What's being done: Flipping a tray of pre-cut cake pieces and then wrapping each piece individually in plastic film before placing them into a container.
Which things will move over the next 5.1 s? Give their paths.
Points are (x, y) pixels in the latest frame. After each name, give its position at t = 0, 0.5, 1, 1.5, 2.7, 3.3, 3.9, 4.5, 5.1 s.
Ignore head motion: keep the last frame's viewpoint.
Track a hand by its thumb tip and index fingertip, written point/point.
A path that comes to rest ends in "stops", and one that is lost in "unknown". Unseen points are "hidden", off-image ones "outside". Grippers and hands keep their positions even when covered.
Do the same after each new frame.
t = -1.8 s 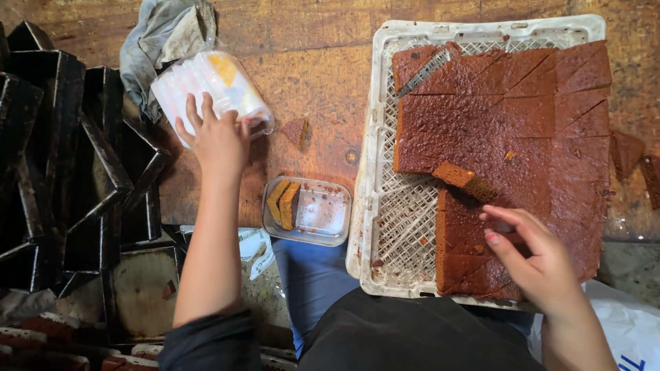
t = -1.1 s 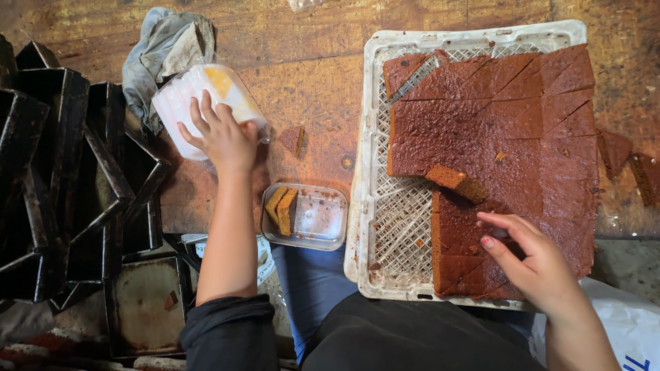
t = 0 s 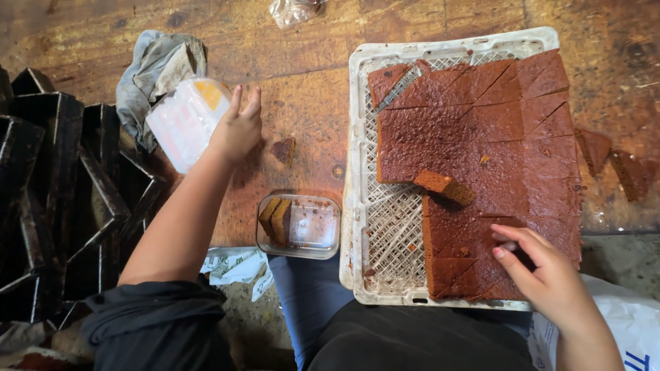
stack of clear plastic bags with yellow logo: (219, 105) (222, 108) (223, 111) (223, 110) (228, 124) (247, 147) (382, 220) (344, 229) (338, 236)
left hand: (253, 126)/(250, 120) (252, 137)/(249, 128) (229, 144)/(228, 138) (235, 141)/(231, 139) (248, 159)/(247, 149) (261, 177)/(261, 172) (340, 203)/(340, 192) (357, 261)/(367, 204) (346, 279)/(358, 204)
right hand: (499, 253)/(491, 229) (498, 253)/(489, 229) (484, 252)/(476, 229) (480, 253)/(473, 231) (475, 254)/(469, 231) (470, 255)/(465, 231) (419, 270)/(425, 204) (410, 265)/(404, 261) (407, 259)/(404, 256)

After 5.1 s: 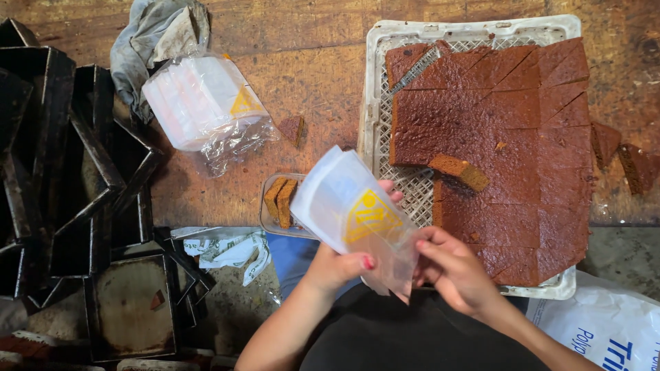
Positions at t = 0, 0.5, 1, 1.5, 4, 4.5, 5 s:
stack of clear plastic bags with yellow logo: (356, 218) (386, 226) (410, 257) (453, 187) hidden hidden outside
left hand: (373, 261)/(381, 186) (364, 224)/(417, 210) (377, 235)/(454, 239) (453, 262)/(381, 174) (355, 205)/(359, 211) (359, 204)/(367, 204) (396, 220)/(402, 211)
right hand: (419, 245)/(415, 243) (459, 201)/(444, 199) (419, 214)/(399, 189) (480, 141)/(435, 177) unknown

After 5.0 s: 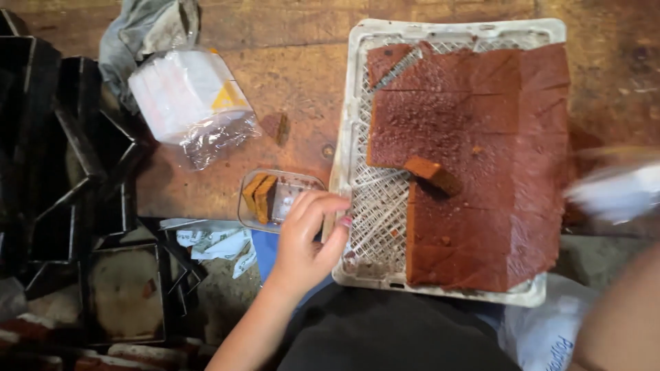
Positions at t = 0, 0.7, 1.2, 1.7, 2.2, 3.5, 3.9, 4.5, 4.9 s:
stack of clear plastic bags with yellow logo: (617, 191) (348, 250) (314, 210) (278, 194) (283, 179) (277, 182) stops
triangular brown cake piece: (432, 175) (432, 175) (432, 175) (402, 158) (413, 163) (405, 182) (341, 197) hidden hidden
triangular brown cake piece: hidden hidden hidden hidden hidden hidden hidden (374, 137) (365, 198)
left hand: (342, 218)/(347, 209) (318, 267)/(369, 225) (283, 256)/(249, 167) (276, 207)/(278, 213) (284, 192)/(286, 203) (295, 198)/(299, 192) (325, 205)/(331, 167) (295, 203)/(301, 190) (342, 200)/(347, 196)
right hand: (631, 130)/(622, 141) (435, 210)/(406, 186) (358, 213)/(358, 207) (412, 153)/(406, 150) (421, 153)/(424, 161) (398, 203)/(397, 155) (347, 210)/(339, 189) (376, 164)/(375, 150) (370, 220)/(372, 212)

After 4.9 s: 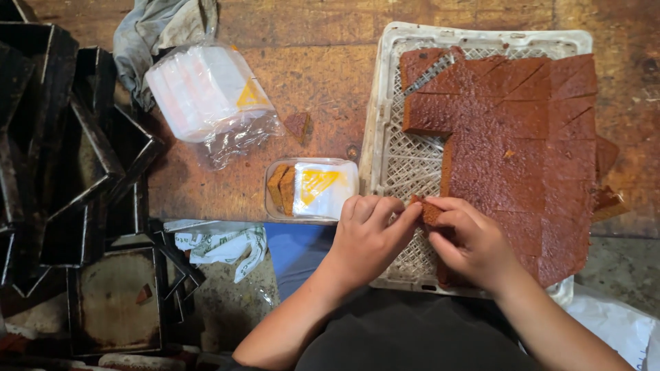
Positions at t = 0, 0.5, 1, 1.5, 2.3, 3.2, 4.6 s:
triangular brown cake piece: (429, 211) (422, 219) (515, 170) (488, 177) (472, 193) hidden hidden
triangular brown cake piece: hidden hidden (438, 223) (438, 223) (438, 223) (388, 189) (374, 202)
left hand: (409, 213)/(416, 210) (411, 228)/(400, 231) (346, 208)/(340, 200) (341, 207)/(342, 210) (361, 225)/(377, 187) (368, 231)/(376, 194) (355, 211)/(370, 180)
right hand: (426, 233)/(431, 226) (428, 239)/(431, 229) (527, 182)/(547, 172) (514, 176)/(519, 180) (495, 224)/(491, 188) (403, 210)/(383, 182) (392, 226)/(369, 203)

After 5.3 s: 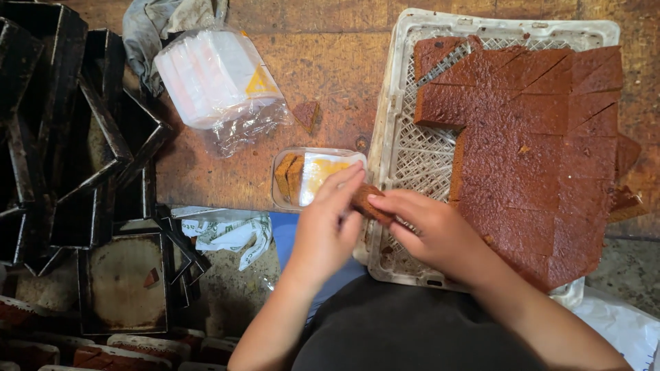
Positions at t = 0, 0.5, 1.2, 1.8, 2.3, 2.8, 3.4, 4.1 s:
triangular brown cake piece: (433, 106) (433, 103) (420, 207) hidden hidden hidden hidden hidden
triangular brown cake piece: hidden hidden (454, 143) (448, 138) (408, 194) (446, 148) hidden hidden
triangular brown cake piece: (431, 53) (431, 53) (431, 53) (431, 53) (431, 53) (431, 53) (479, 59) (412, 207)
triangular brown cake piece: hidden hidden (462, 73) (462, 73) (462, 73) (462, 73) (476, 92) (500, 193)
left hand: (350, 209)/(364, 171) (357, 200)/(355, 202) (403, 233)/(437, 193) (350, 196)/(316, 178) (367, 199)/(390, 172) (354, 201)/(375, 180) (332, 202)/(337, 198) (383, 219)/(404, 179)
right hand: (388, 220)/(373, 205) (405, 143)/(411, 112) (428, 229)/(428, 201) (424, 164)/(449, 128) (412, 206)/(405, 191) (478, 166)/(435, 132) (494, 82)/(503, 61) (423, 228)/(413, 194)

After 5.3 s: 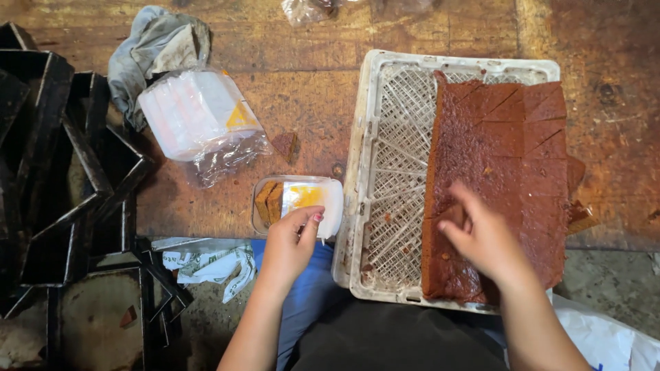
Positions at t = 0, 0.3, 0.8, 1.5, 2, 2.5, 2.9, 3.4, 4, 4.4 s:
triangular brown cake piece: (454, 214) (372, 228) hidden hidden hidden hidden hidden hidden hidden hidden
triangular brown cake piece: hidden hidden hidden (480, 204) (397, 221) hidden hidden hidden hidden hidden
triangular brown cake piece: hidden hidden hidden (464, 249) (469, 245) (475, 241) (395, 233) hidden hidden hidden
brown cake piece: hidden hidden hidden hidden hidden (438, 240) (439, 240) (440, 241) (420, 258) (391, 255)
single clear plastic bag with yellow logo: hidden hidden hidden hidden hidden hidden hidden (213, 251) (277, 271) (379, 276)
left hand: (317, 216)/(322, 213) (348, 236)/(361, 202) (323, 226)/(324, 232) (316, 229)/(338, 209) (382, 267)/(407, 255) (322, 225)/(331, 215) (391, 260)/(412, 225) (239, 237)/(195, 242) (291, 275)/(279, 264) (381, 255)/(376, 205)
right hand: (442, 229)/(454, 190) (395, 248)/(376, 233) (440, 268)/(418, 237) (491, 216)/(501, 210) (435, 244)/(409, 216) (472, 257)/(471, 233) (415, 261)/(410, 237) (453, 280)/(426, 227) (447, 267)/(430, 237) (386, 286)/(378, 221)

